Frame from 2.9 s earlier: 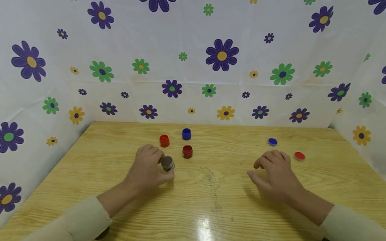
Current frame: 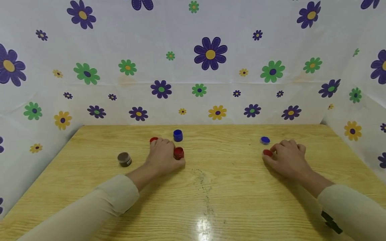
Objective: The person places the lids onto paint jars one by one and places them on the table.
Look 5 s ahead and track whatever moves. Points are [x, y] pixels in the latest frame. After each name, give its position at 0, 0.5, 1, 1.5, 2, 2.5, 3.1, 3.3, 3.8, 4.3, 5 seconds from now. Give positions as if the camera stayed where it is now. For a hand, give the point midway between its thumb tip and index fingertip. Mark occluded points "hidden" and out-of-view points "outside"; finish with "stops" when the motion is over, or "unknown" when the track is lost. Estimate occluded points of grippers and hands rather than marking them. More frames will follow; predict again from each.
dark red paint jar: [179, 153] [175, 157] [175, 176] [198, 179] [207, 175] [210, 175] [208, 175] [208, 175] [210, 177] [210, 181] [212, 180]
dark red lid: [268, 153] [275, 149] [260, 166] [231, 176] [222, 169] [221, 167] [219, 169] [217, 172] [214, 176] stops
left hand: [173, 155] [170, 160] [171, 177] [191, 181] [199, 175] [202, 174] [202, 174] [202, 174] [203, 176] stops
right hand: [258, 152] [263, 149] [249, 165] [222, 174] [214, 167] [214, 165] [212, 166] [210, 168] [207, 172] [205, 177] [207, 175]

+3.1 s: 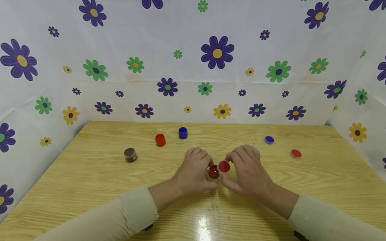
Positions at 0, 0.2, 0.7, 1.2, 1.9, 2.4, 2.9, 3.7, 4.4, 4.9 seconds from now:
dark red lid: [224, 167] [222, 169] [219, 173] [217, 177] [219, 176] [219, 177] [219, 175] stops
right hand: [217, 163] [215, 165] [212, 169] [210, 175] [212, 172] [211, 174] [210, 172] stops

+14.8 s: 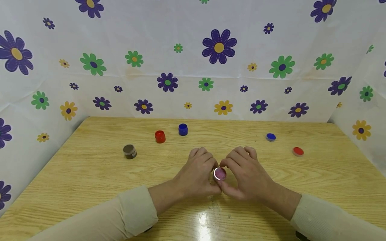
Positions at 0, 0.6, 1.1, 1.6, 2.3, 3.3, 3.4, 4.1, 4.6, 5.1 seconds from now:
dark red paint jar: [218, 175] [218, 176] [219, 176] [219, 176] [219, 176] [218, 178] [218, 178] [218, 179] [214, 179] [181, 171]
dark red lid: [220, 173] [220, 174] [220, 174] [221, 174] [221, 175] [220, 176] [220, 176] [220, 176] [214, 176] [181, 168]
left hand: [211, 175] [211, 176] [211, 176] [211, 176] [211, 176] [211, 178] [211, 179] [209, 180] [205, 178] [177, 171]
right hand: [213, 171] [214, 171] [214, 172] [213, 172] [214, 172] [213, 173] [213, 174] [213, 174] [214, 171] [230, 166]

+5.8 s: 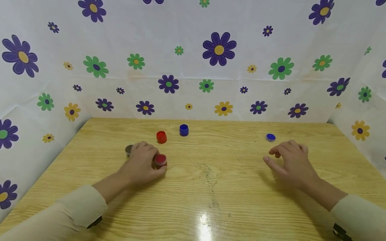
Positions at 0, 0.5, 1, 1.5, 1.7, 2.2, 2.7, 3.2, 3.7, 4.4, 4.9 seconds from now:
dark red paint jar: [160, 161] [148, 153] [143, 149] stops
dark red lid: [160, 159] [148, 150] [142, 146] stops
bright red paint jar: [161, 137] [161, 137] [161, 137] [161, 137] [161, 136] [161, 136] [160, 142] [173, 156] [194, 169] [213, 179] [211, 177]
bright red lid: [297, 151] [297, 151] [297, 151] [297, 151] [297, 151] [296, 151] [286, 154] [270, 161] [254, 168] [231, 168] [227, 166]
left hand: [158, 161] [146, 152] [145, 145] [155, 140] [155, 140] [156, 140] [155, 145] [168, 157] [188, 170] [205, 179] [203, 177]
right hand: [256, 155] [270, 149] [280, 147] [285, 147] [285, 148] [284, 151] [272, 154] [257, 161] [242, 167] [221, 167] [219, 165]

